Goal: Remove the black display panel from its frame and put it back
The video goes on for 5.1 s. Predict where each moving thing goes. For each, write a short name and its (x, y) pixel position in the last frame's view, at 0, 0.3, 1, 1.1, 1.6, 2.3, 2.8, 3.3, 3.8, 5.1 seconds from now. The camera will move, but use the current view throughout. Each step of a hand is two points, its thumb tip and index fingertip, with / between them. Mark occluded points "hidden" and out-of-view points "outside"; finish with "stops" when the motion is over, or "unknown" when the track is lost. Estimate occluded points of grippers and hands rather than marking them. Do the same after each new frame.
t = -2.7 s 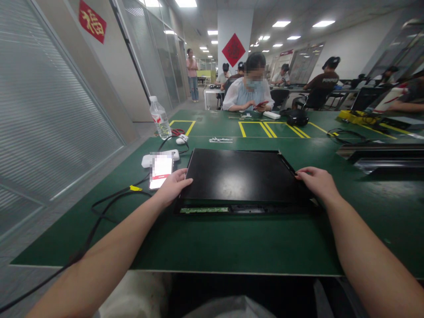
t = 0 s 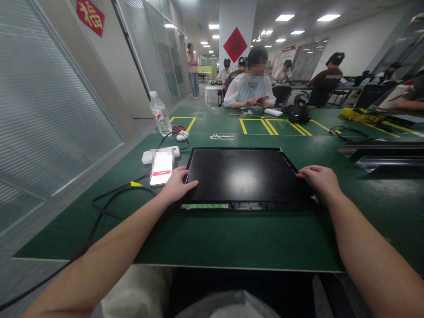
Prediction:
left hand: (198, 182)/(193, 177) (198, 182)/(192, 177) (199, 185)/(194, 171) (200, 188)/(196, 173) (197, 201)/(204, 187) (198, 197)/(204, 190) (191, 179)/(194, 174) (185, 184)/(194, 175) (189, 176)/(194, 165) (193, 170)/(189, 162)

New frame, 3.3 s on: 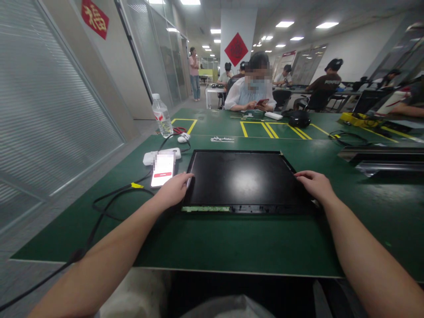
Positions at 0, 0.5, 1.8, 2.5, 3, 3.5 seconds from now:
left hand: (186, 186)/(195, 177) (190, 178)/(195, 167) (194, 172)/(190, 164) (193, 182)/(198, 175) (205, 185)/(200, 175) (206, 189)/(199, 175)

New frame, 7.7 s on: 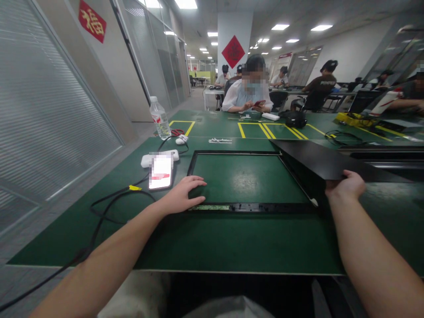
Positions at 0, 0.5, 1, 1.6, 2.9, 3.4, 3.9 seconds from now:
black display panel: hidden (324, 163) (324, 163) (324, 163) (308, 152) (265, 157) (247, 167)
left hand: (205, 199)/(208, 187) (206, 199)/(208, 189) (206, 199)/(208, 190) (206, 199)/(208, 191) (203, 188)/(205, 176) (180, 162)/(190, 162) (183, 168)/(188, 160)

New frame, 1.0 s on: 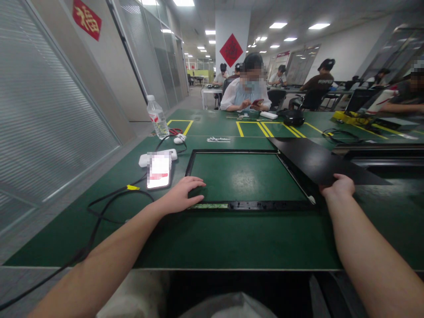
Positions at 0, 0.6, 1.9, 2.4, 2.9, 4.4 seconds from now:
black display panel: (321, 161) (321, 161) (306, 150) (263, 155) (245, 165) (239, 169)
left hand: (205, 198)/(207, 189) (205, 198)/(207, 190) (202, 186)/(203, 175) (179, 161)/(188, 161) (181, 167)/(186, 159) (190, 174)/(193, 165)
right hand: (330, 175)/(338, 172) (329, 176)/(337, 173) (330, 162)/(333, 156) (324, 160)/(318, 152) (301, 166)/(299, 161) (306, 167)/(312, 165)

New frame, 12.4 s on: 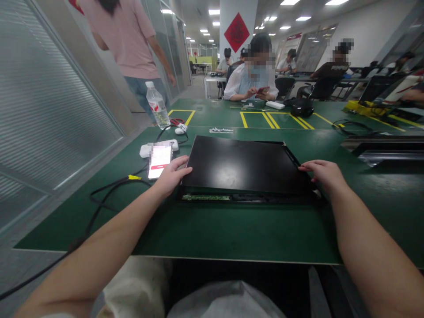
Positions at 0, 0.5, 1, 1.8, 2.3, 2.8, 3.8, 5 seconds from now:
left hand: (194, 169)/(193, 160) (193, 175)/(195, 168) (194, 168)/(195, 160) (196, 170)/(196, 158) (196, 173)/(195, 167) (198, 176)/(194, 168) (198, 177)/(194, 168) (201, 187)/(197, 167)

